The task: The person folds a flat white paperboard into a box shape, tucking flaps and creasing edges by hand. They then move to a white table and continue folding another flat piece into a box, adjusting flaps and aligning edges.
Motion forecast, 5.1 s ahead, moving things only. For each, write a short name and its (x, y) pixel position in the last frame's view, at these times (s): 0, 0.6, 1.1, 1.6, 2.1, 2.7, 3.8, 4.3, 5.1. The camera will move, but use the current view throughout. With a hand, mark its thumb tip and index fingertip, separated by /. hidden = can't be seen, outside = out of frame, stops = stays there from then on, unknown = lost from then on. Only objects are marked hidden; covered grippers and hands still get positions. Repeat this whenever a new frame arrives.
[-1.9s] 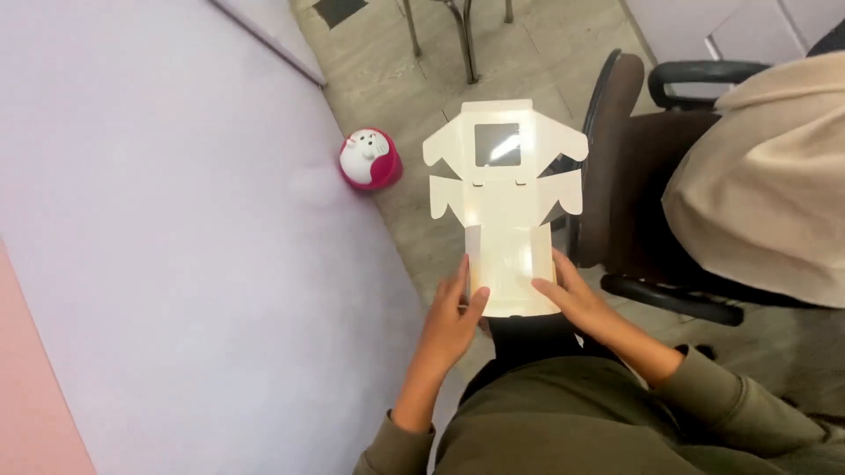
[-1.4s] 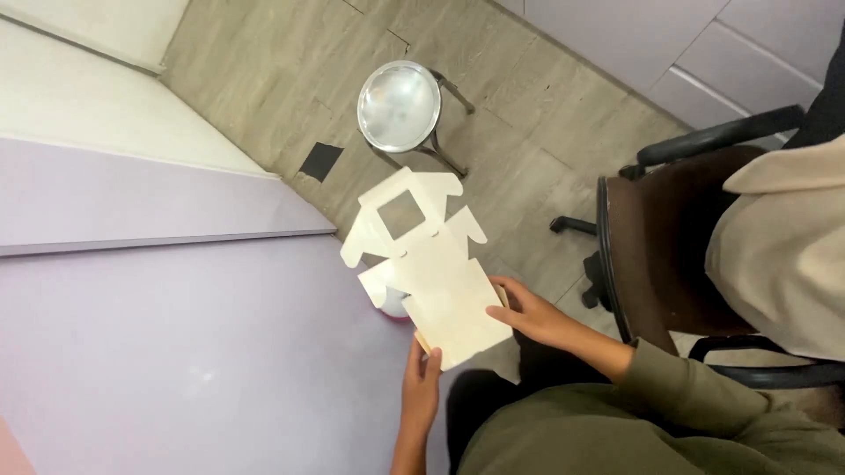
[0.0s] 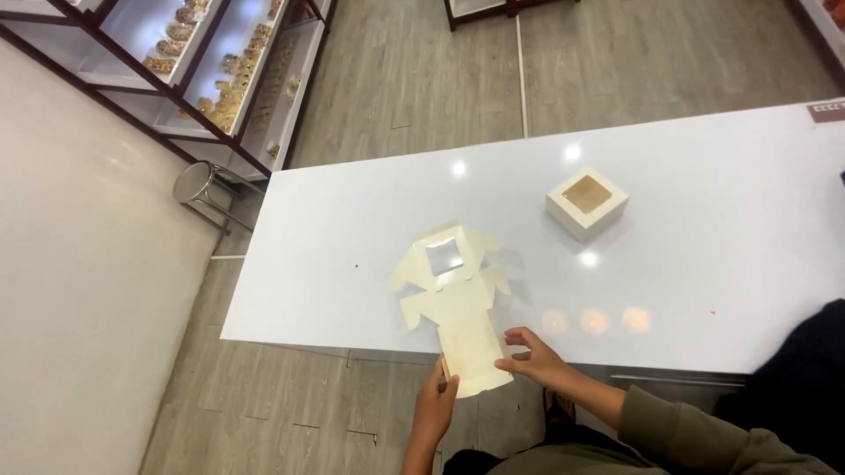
white paperboard box with window lid: (457, 306) (381, 263) (356, 246) (363, 247) (388, 265) (344, 281) (306, 264) (301, 282) (320, 272)
left hand: (454, 375)/(447, 350) (397, 272)/(403, 290) (384, 259)/(393, 260) (397, 261)/(405, 265) (416, 268)/(420, 273) (372, 281)/(381, 288) (326, 277)/(338, 292) (319, 289)/(326, 307) (345, 288)/(328, 303)
right hand: (496, 360)/(503, 336) (411, 298)/(423, 275) (379, 282)/(384, 268) (406, 295)/(399, 282) (438, 304)/(425, 293) (383, 308)/(379, 294) (341, 252)/(354, 240) outside (368, 286)/(379, 286)

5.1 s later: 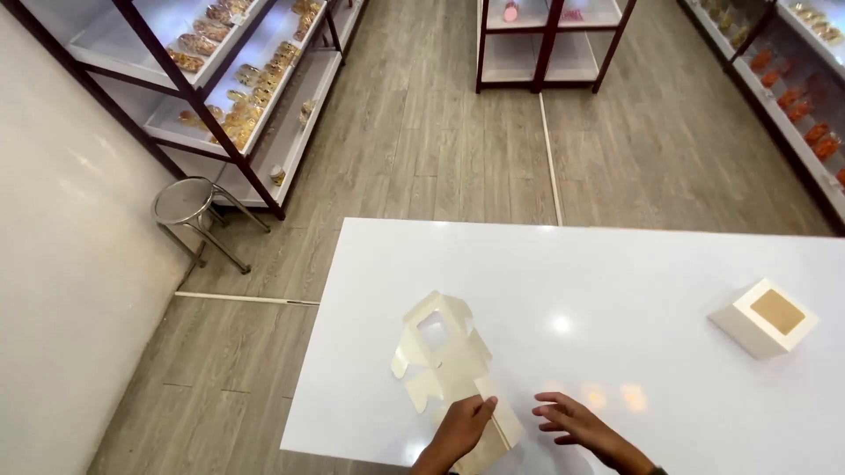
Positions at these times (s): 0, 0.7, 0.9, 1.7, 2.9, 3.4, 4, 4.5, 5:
white paperboard box with window lid: (456, 372) (599, 362) (604, 356) (525, 356) (476, 361) (510, 363) (606, 361) (551, 389) (480, 385)
left hand: (494, 397)/(474, 418) (655, 413)/(640, 432) (650, 402)/(639, 427) (516, 395)/(492, 387) (451, 403)/(448, 390) (491, 389)/(469, 356) (587, 417)/(579, 364) (518, 437)/(534, 385) (437, 433)/(449, 381)
right hand: (543, 403)/(534, 396) (628, 440)/(625, 400) (629, 428)/(623, 391) (564, 417)/(561, 395) (523, 419)/(524, 408) (546, 418)/(549, 409) (663, 383)/(653, 347) (583, 377)/(564, 363) (498, 377)/(492, 362)

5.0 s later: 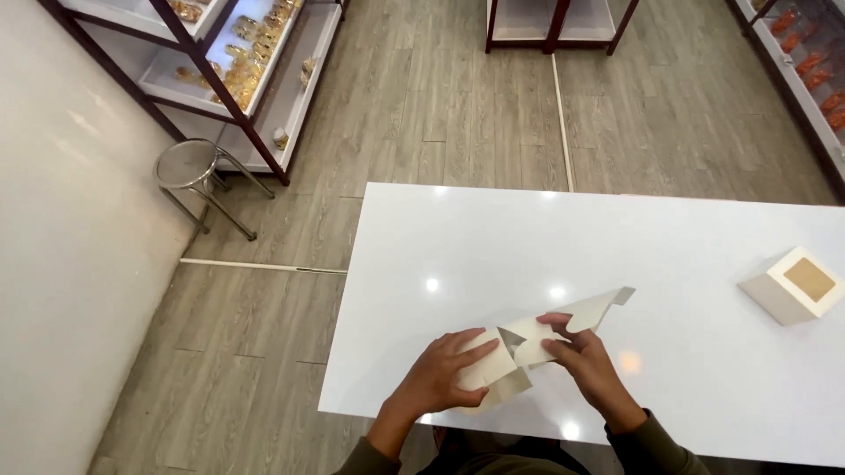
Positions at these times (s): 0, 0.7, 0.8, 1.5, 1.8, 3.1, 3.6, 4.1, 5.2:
white paperboard box with window lid: (526, 348) (529, 335) (535, 329) (651, 316) (678, 281) (475, 318) (491, 335) (589, 300) (569, 314)
left hand: (483, 393)/(496, 344) (484, 381)/(497, 357) (501, 369)/(506, 331) (652, 335)/(606, 290) (702, 347)/(618, 278) (438, 332)/(436, 286) (453, 340)/(462, 300) (531, 324)/(556, 288) (528, 313)/(531, 274)
right hand: (544, 341)/(536, 326) (547, 317)/(546, 318) (549, 320)/(547, 322) (651, 300)/(641, 279) (682, 283)/(675, 261) (470, 311)/(480, 311) (485, 329)/(505, 344) (603, 302)/(608, 294) (549, 312)/(557, 324)

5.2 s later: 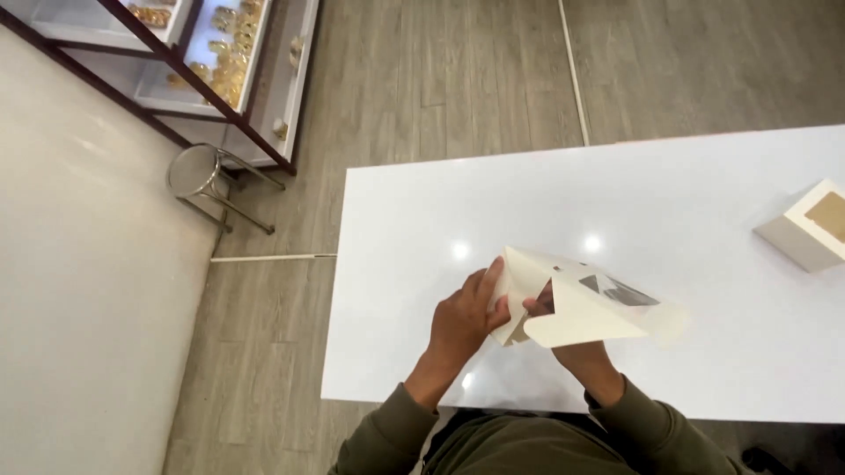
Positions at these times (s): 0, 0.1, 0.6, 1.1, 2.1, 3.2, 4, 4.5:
white paperboard box with window lid: (544, 298) (525, 298) (478, 331) (464, 357) (569, 355) (434, 335) (409, 354) (432, 350)
left hand: (503, 300)/(501, 260) (485, 299)/(483, 261) (426, 321)/(442, 302) (433, 349)/(426, 322) (534, 335)/(533, 358) (415, 387)/(416, 375) (392, 400)/(397, 395) (418, 405)/(420, 404)
right hand: (524, 298)/(534, 309) (506, 299)/(517, 311) (443, 332)/(448, 336) (432, 371)/(430, 369) (606, 399)/(600, 359) (435, 368)/(435, 361) (409, 389)/(406, 378) (427, 399)/(427, 382)

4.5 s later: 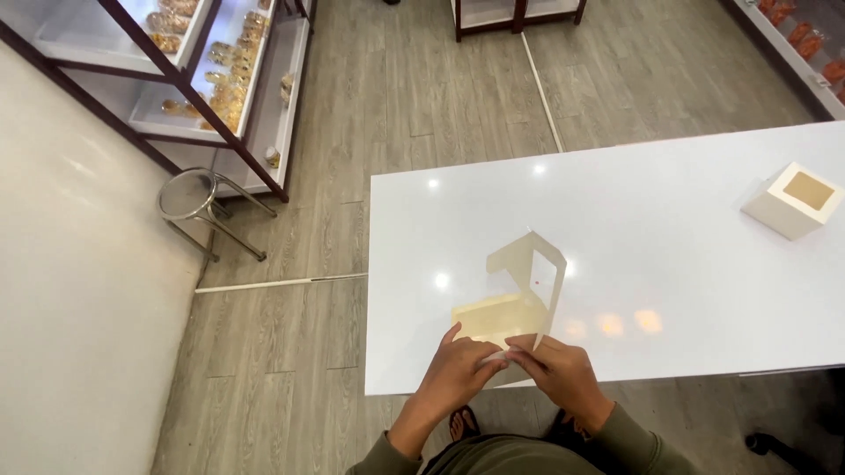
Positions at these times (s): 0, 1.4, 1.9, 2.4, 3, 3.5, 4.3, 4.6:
white paperboard box with window lid: (512, 311) (528, 303) (444, 307) (426, 315) (489, 296) (621, 295) (570, 297) (514, 305)
left hand: (507, 363)/(503, 366) (534, 335)/(529, 328) (446, 338)/(446, 330) (427, 346)/(426, 336) (493, 339)/(493, 324) (627, 332)/(626, 316) (542, 301)/(544, 291) (481, 298)/(474, 281)
right hand: (512, 359)/(510, 342) (650, 202)/(613, 170) unknown

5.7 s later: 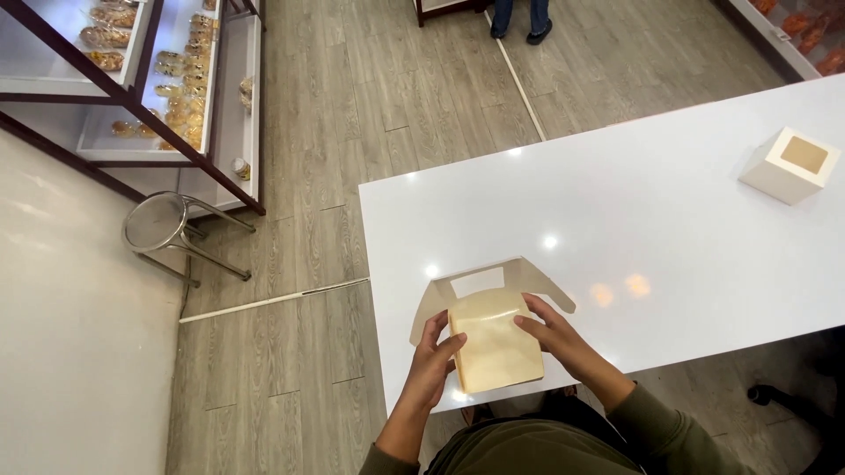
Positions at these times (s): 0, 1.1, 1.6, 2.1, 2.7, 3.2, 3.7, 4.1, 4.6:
white paperboard box with window lid: (494, 327) (598, 322) (606, 323) (545, 333) (515, 337) (499, 319) (590, 294) (637, 299) (644, 302)
left hand: (463, 335)/(454, 311) (560, 306)/(544, 296) (565, 308)/(565, 302) (504, 318)/(514, 314) (489, 345)/(481, 322) (464, 344)/(463, 320) (550, 317)/(540, 293) (614, 278)/(604, 279) (626, 290)/(612, 286)
right hand: (517, 316)/(502, 298) (632, 299)/(609, 287) (629, 296)/(624, 311) (575, 310)/(559, 296) (523, 332)/(526, 321) (520, 297)/(537, 306) (619, 276)/(619, 301) (647, 288)/(638, 296) (654, 278)/(634, 278)

